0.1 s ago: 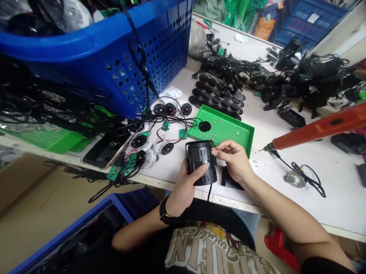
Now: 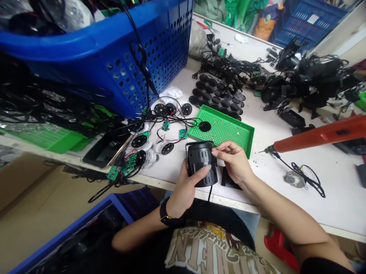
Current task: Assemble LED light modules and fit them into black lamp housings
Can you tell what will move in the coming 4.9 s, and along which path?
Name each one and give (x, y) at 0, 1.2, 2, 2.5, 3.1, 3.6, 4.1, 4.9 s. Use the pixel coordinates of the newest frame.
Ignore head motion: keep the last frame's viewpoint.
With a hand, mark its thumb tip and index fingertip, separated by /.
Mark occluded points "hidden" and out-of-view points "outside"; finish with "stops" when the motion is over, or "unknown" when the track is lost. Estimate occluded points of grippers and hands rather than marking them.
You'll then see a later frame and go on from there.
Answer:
black cylindrical lamp housing: (202, 163) (192, 163) (195, 161) (193, 159) (194, 161) (200, 162) stops
left hand: (208, 166)/(200, 154) (196, 165)/(191, 151) (199, 162)/(195, 152) (195, 159)/(192, 148) (200, 164)/(195, 154) (216, 187)/(201, 155) (213, 187)/(200, 151) (210, 182)/(196, 149)
right hand: (212, 154)/(219, 149) (218, 137)/(215, 138) (216, 170)/(207, 171) (222, 146)/(217, 145) (214, 140)/(213, 141) (201, 176)/(201, 178) (201, 184)/(200, 182) (211, 135)/(206, 134)

